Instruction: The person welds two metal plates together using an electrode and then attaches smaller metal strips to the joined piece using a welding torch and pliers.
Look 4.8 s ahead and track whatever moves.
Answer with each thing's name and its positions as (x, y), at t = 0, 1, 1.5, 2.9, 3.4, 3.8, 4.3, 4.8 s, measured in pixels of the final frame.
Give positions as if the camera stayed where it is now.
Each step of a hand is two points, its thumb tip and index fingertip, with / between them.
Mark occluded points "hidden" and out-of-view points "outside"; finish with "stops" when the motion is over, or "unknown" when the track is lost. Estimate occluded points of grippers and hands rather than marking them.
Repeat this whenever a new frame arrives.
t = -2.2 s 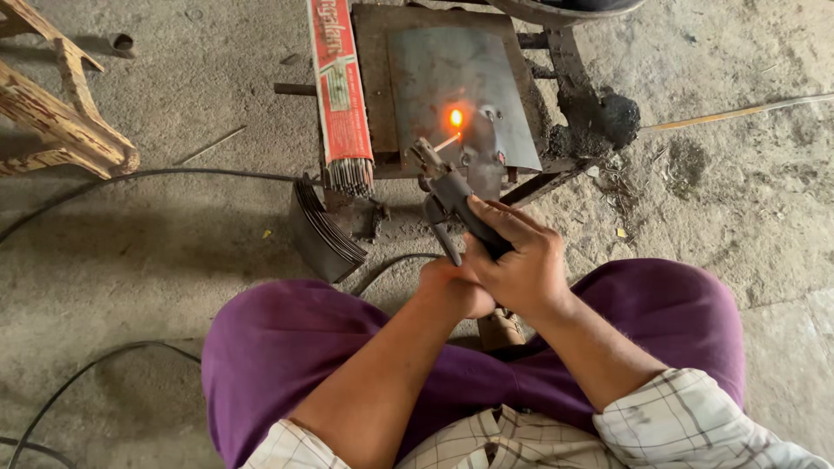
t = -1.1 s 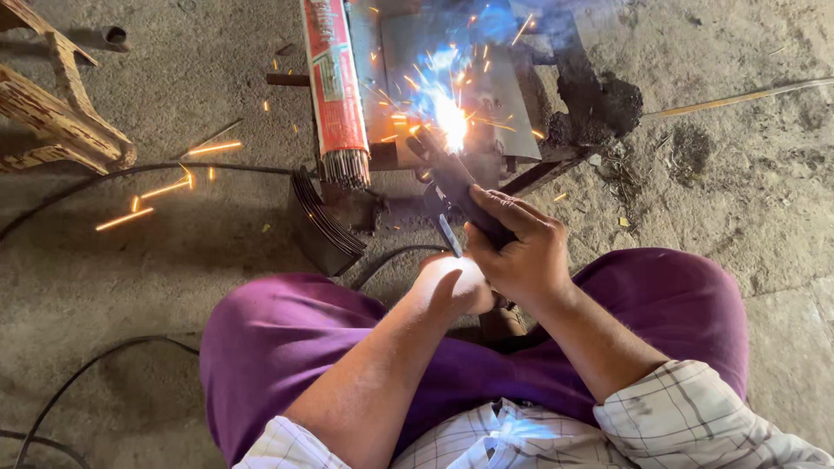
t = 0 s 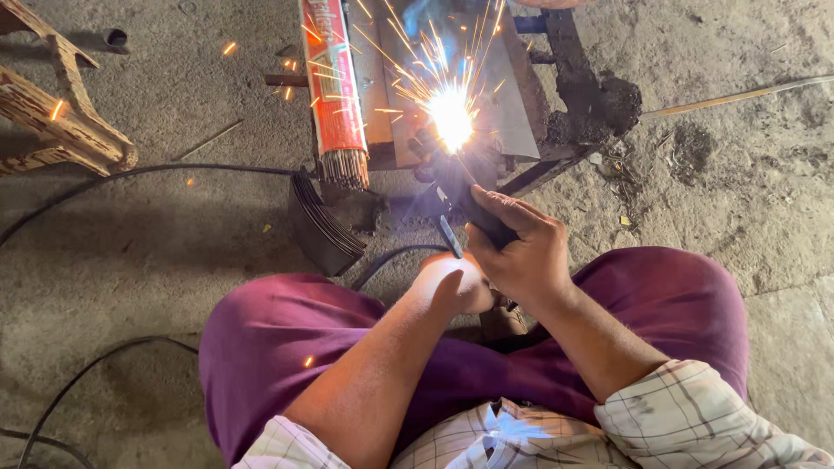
black electrode holder with welding rod: (465, 190) (501, 170) (560, 208) (608, 213) (559, 198) (549, 188) (559, 185) (555, 184)
left hand: (485, 296)/(486, 285) (522, 270)/(529, 222) (573, 274)/(559, 242) (579, 233)/(578, 247) (559, 244)/(550, 231) (549, 244)/(539, 223) (548, 248)/(543, 240) (546, 250)/(544, 240)
right hand: (473, 229)/(479, 187) (510, 210)/(543, 157) (689, 244)/(731, 210) (739, 313)/(753, 304) (723, 282)/(735, 273) (720, 202)/(712, 182) (558, 200)/(544, 190) (550, 198)/(543, 196)

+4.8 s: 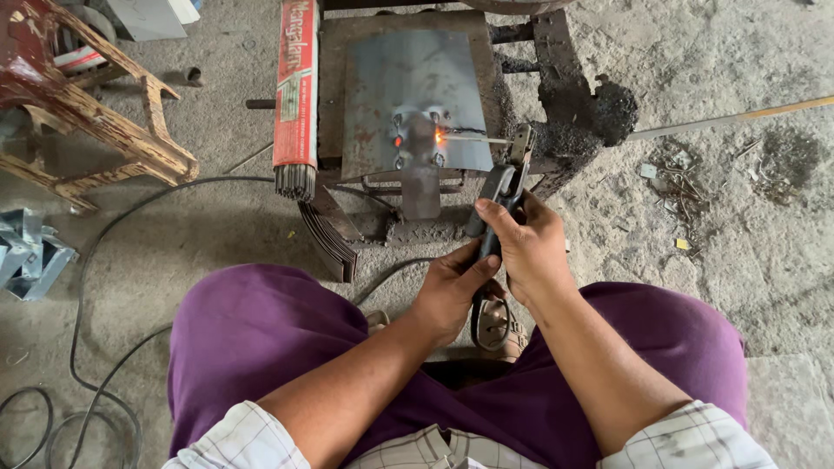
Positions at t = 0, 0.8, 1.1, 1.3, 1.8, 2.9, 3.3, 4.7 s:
black electrode holder with welding rod: (504, 189) (498, 186) (500, 188) (502, 183) (498, 182) (497, 187) (497, 186) (506, 140)
curved steel plate with welded tang: (416, 107) (416, 107) (416, 107) (416, 107) (416, 107) (416, 107) (416, 107) (440, 125)
left hand: (495, 260)/(505, 250) (494, 256)/(502, 251) (494, 259)/(500, 243) (493, 253)/(503, 242) (493, 254)/(503, 245) (494, 257)/(500, 256) (493, 255)/(500, 253) (349, 190)/(369, 208)
right hand: (486, 204)/(490, 203) (481, 203)/(485, 197) (484, 204)/(488, 202) (485, 198)/(485, 195) (479, 201)/(484, 194) (480, 202)/(481, 197) (479, 200)/(480, 196) (487, 165)/(513, 130)

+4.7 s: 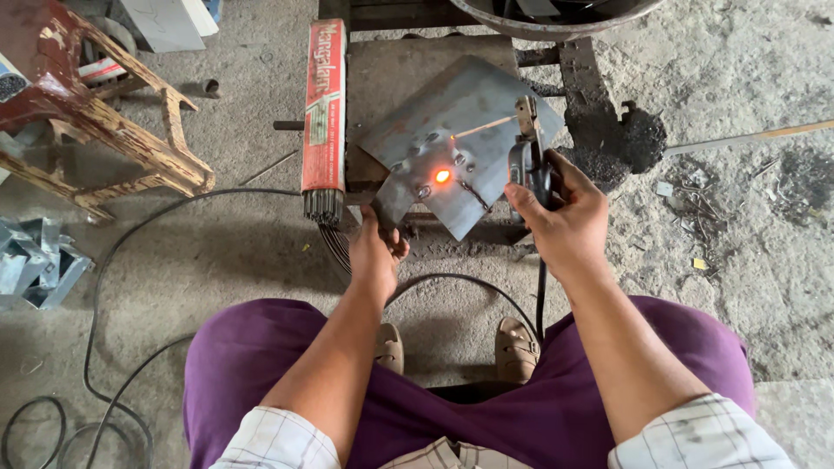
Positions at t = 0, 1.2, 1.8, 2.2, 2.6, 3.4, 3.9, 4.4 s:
black electrode holder with welding rod: (530, 163) (528, 158) (534, 157) (537, 156) (533, 157) (532, 157) (530, 155) (728, 261)
left hand: (365, 206)/(384, 224) (366, 212)/(381, 232) (368, 209)/(382, 217) (367, 212)/(376, 212) (367, 211)/(380, 222) (369, 203)/(382, 221) (371, 210)/(382, 220) (387, 200)/(400, 220)
right hand: (512, 188)/(537, 152) (524, 177)/(535, 159) (527, 177)/(535, 154) (530, 181)/(542, 152) (520, 177)/(527, 160) (522, 181)/(534, 155) (519, 179)/(539, 152) (794, 251)/(711, 241)

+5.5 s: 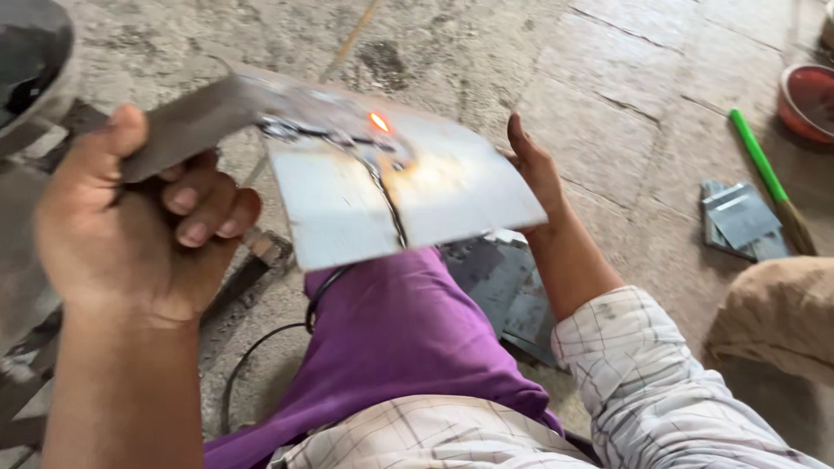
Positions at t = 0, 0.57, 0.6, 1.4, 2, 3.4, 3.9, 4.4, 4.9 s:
curved steel plate with welded tang: (391, 176) (562, 165) (581, 171) (600, 301) (573, 323) hidden hidden hidden hidden
left hand: (108, 104)/(157, 178) (346, 87)/(341, 147) (351, 96)/(334, 156) (237, 286)/(235, 303) (239, 305)/(230, 314) outside (184, 451)/(173, 467) outside outside
right hand: (520, 122)/(462, 153) (705, 146)/(679, 138) (729, 141)/(704, 136) (646, 324)/(628, 320) (557, 328)/(549, 341) (417, 215)/(419, 213) (393, 240)/(394, 231) (364, 249)/(360, 243) (265, 271)/(262, 258)

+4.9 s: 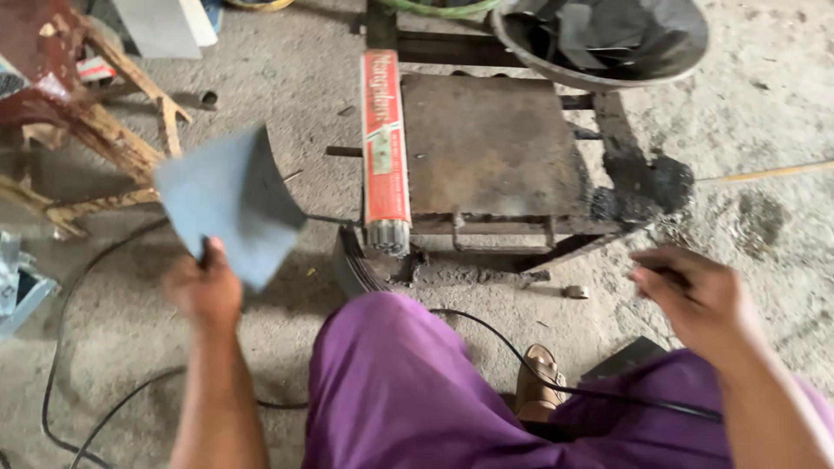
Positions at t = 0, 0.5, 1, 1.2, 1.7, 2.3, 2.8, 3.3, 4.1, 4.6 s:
plain curved steel plate: (232, 205) (547, 152) (513, 164) (515, 161) stops
bent metal strip: (575, 35) (575, 35) (575, 35) (575, 35) (575, 35) (582, 43) (604, 200) (606, 243) (521, 221) (522, 221)
left hand: (214, 242)/(218, 264) (517, 152)/(519, 145) (491, 233)/(516, 200) (495, 234)/(518, 197) (579, 113)/(559, 111) (576, 85)/(558, 71) (574, 187)/(551, 202) (591, 292)/(575, 269) (515, 239)/(514, 235) (513, 239)/(497, 231)
right hand: (640, 277)/(637, 261) (617, 260)/(609, 244) (614, 265)/(609, 249) (617, 270)/(608, 260) (591, 287)/(581, 275) (593, 287)/(584, 279) (644, 260)/(708, 204) (613, 266)/(592, 262) (826, 330)/(802, 301) outside

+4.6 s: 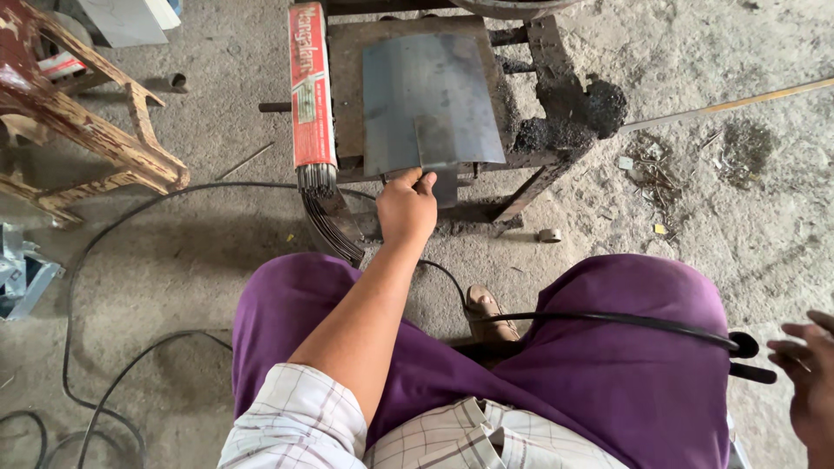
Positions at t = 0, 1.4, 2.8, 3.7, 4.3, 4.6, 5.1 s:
black electrode holder with welding rod: (745, 352) (748, 349) (726, 160) (562, 129) (581, 142) (661, 144) (637, 145)
right hand: (809, 334)/(811, 326) (765, 342)/(717, 336) (766, 138)/(738, 136) (531, 161)/(574, 127) (558, 175)/(580, 168) (720, 122)/(655, 135) (700, 121)/(626, 140)

